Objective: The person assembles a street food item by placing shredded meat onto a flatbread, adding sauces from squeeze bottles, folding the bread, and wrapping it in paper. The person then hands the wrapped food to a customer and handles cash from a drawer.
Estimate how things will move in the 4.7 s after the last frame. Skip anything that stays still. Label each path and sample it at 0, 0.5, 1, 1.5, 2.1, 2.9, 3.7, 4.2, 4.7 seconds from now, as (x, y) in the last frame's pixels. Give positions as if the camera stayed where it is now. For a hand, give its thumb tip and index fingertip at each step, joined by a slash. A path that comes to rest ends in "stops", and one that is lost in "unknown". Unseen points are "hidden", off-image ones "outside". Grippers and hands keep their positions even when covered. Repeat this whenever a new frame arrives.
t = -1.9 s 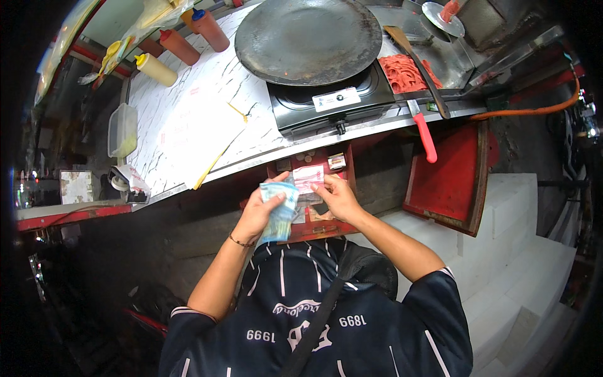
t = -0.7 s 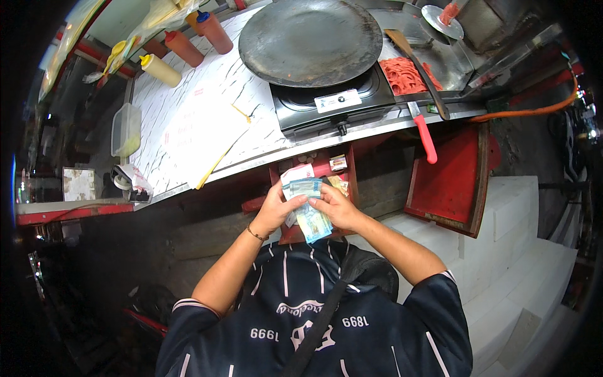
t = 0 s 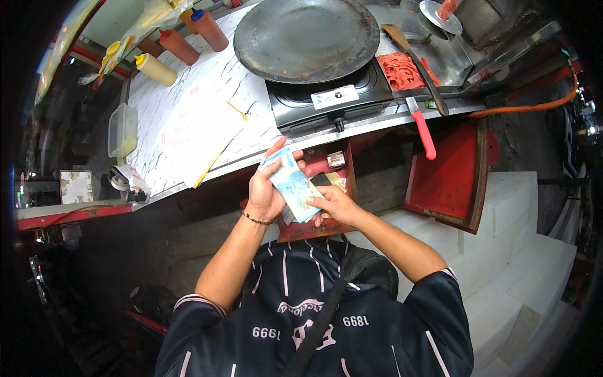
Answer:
stack of blue and pink banknotes: (294, 187) (297, 186) (306, 193) (308, 189) (295, 186) (312, 194) (316, 199) (314, 208) (311, 201)
left hand: (280, 158)/(283, 137) (273, 156)/(277, 142) (292, 173)/(285, 148) (286, 172)/(302, 157) (280, 163)/(284, 144) (305, 194)/(309, 174) (314, 205)/(319, 205) (309, 211)/(310, 206) (304, 204)/(306, 202)
right hand: (306, 200)/(302, 203) (303, 201)/(300, 207) (315, 205)/(316, 213) (316, 204)/(314, 212) (313, 203)/(312, 205) (318, 189)/(312, 182) (319, 184)/(315, 188) (312, 196)/(312, 194) (319, 189)/(319, 190)

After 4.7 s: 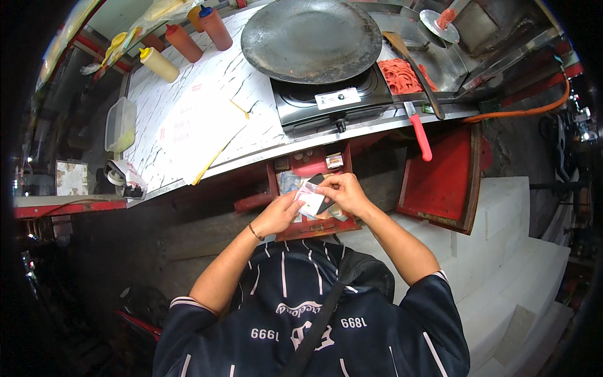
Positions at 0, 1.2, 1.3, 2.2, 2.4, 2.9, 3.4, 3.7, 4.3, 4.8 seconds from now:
stack of blue and pink banknotes: (310, 200) (317, 171) (319, 169) hidden hidden hidden hidden hidden hidden hidden
flat black wallet: (320, 191) (320, 191) (320, 191) (305, 196) (308, 200) (301, 171) (304, 169) (309, 167) stops
green banknotes: hidden hidden hidden hidden hidden hidden hidden hidden (279, 194) (271, 209)
left hand: (302, 202)/(305, 202) (303, 191)/(307, 195) (304, 194)/(308, 197) (303, 214)/(303, 211) (299, 214)/(299, 210) (286, 218)/(289, 214) (284, 224)/(287, 219) (292, 222)/(296, 216) (273, 183)/(286, 178) (268, 198)/(280, 197)
right hand: (318, 189)/(318, 190) (320, 178)/(320, 183) (320, 173)/(320, 178) (318, 191)/(312, 182) (317, 194)/(311, 186) (321, 185)/(320, 179) (318, 184)/(315, 179) (328, 208)/(326, 206) (315, 221)/(317, 223) (326, 203)/(323, 199)

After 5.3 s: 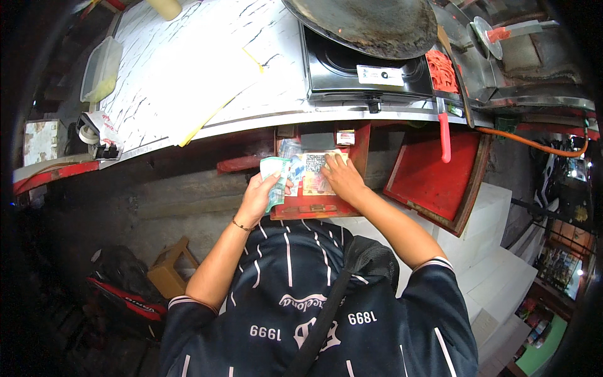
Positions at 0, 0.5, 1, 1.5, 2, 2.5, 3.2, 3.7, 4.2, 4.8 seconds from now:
green banknotes: (274, 181) (275, 178) (273, 177) (280, 162) (305, 200) (294, 200) (293, 196) (286, 154) (305, 148) hidden
bunch of yellowish banknotes: (326, 172) (322, 173) (318, 175) (336, 165) (332, 170) (331, 178) (334, 181) (334, 173) (328, 187) (302, 177)
left hand: (277, 171)/(286, 175) (277, 172)/(287, 173) (274, 172)/(284, 173) (289, 164)/(291, 159) (307, 156)/(324, 153) (305, 164)/(312, 156) (307, 164)/(314, 167) (306, 172)/(303, 161) (314, 174)/(318, 167) (295, 165)/(304, 157)
right hand: (331, 177)/(329, 171) (337, 176)/(338, 171) (335, 165)/(335, 161) (349, 162)/(353, 157) (321, 207)/(324, 188) (323, 174)/(322, 161) (321, 173)/(320, 162) (338, 167)/(336, 162) (333, 168)/(334, 150) (335, 157)/(339, 148)

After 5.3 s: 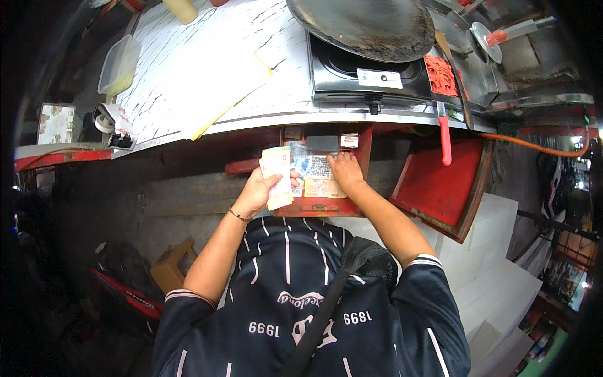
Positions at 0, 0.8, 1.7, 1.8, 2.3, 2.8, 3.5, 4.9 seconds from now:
bunch of yellowish banknotes: (277, 176) (275, 178) (273, 178) (275, 178) (272, 177) (299, 179) (275, 185) (275, 177)
left hand: (282, 176)/(290, 161) (280, 175)/(288, 164) (279, 174)/(286, 163) (280, 174)/(287, 163) (276, 170)/(285, 162) (300, 170)/(306, 164) (279, 169)/(290, 172) (270, 159)/(287, 159)
right hand: (337, 166)/(334, 159) (328, 177)/(325, 175) (327, 190)/(327, 184) (326, 191)/(326, 184) (329, 182)/(327, 177) (322, 192)/(309, 178) (331, 164)/(333, 161) (319, 166)/(320, 162)

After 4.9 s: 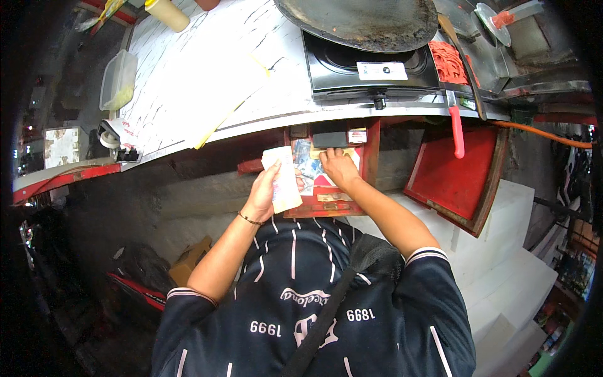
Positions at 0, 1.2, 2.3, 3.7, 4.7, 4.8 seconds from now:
bunch of yellowish banknotes: (282, 178) (282, 175) (301, 158) (321, 167) (349, 170) (348, 169)
left hand: (275, 161)/(293, 159) (281, 162)/(292, 152) (311, 180)/(312, 157) (300, 165)/(299, 159) (341, 174)/(330, 163) (344, 172)/(334, 162)
right hand: (329, 163)/(329, 158) (339, 187)/(333, 179) (345, 180)/(342, 175) (337, 169)/(337, 163) (409, 218)/(413, 207) (395, 221)/(397, 212)

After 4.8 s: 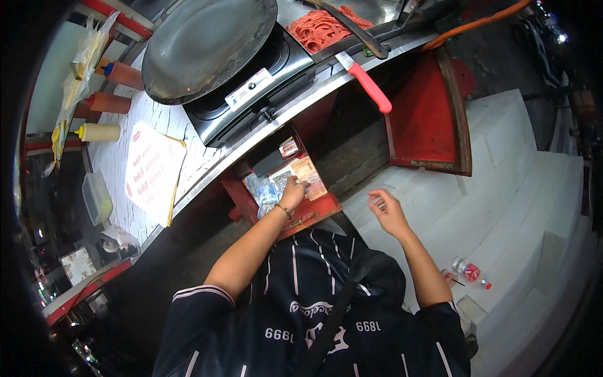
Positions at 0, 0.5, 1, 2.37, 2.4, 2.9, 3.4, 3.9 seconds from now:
white printed wrapping paper: (154, 172) (154, 172) (154, 172) (150, 160) (143, 152) hidden hidden hidden
left hand: (307, 182)/(298, 176) (240, 229)/(247, 224) (175, 241)/(176, 233) (110, 159)/(108, 154) (99, 151)/(97, 146) unknown
right hand: (371, 205)/(370, 194) (309, 221)/(304, 222) (311, 210)/(304, 211) (309, 131)/(303, 135) (316, 129)/(309, 133) (310, 189)/(320, 170) (316, 200)/(325, 187) (325, 221)/(333, 212)

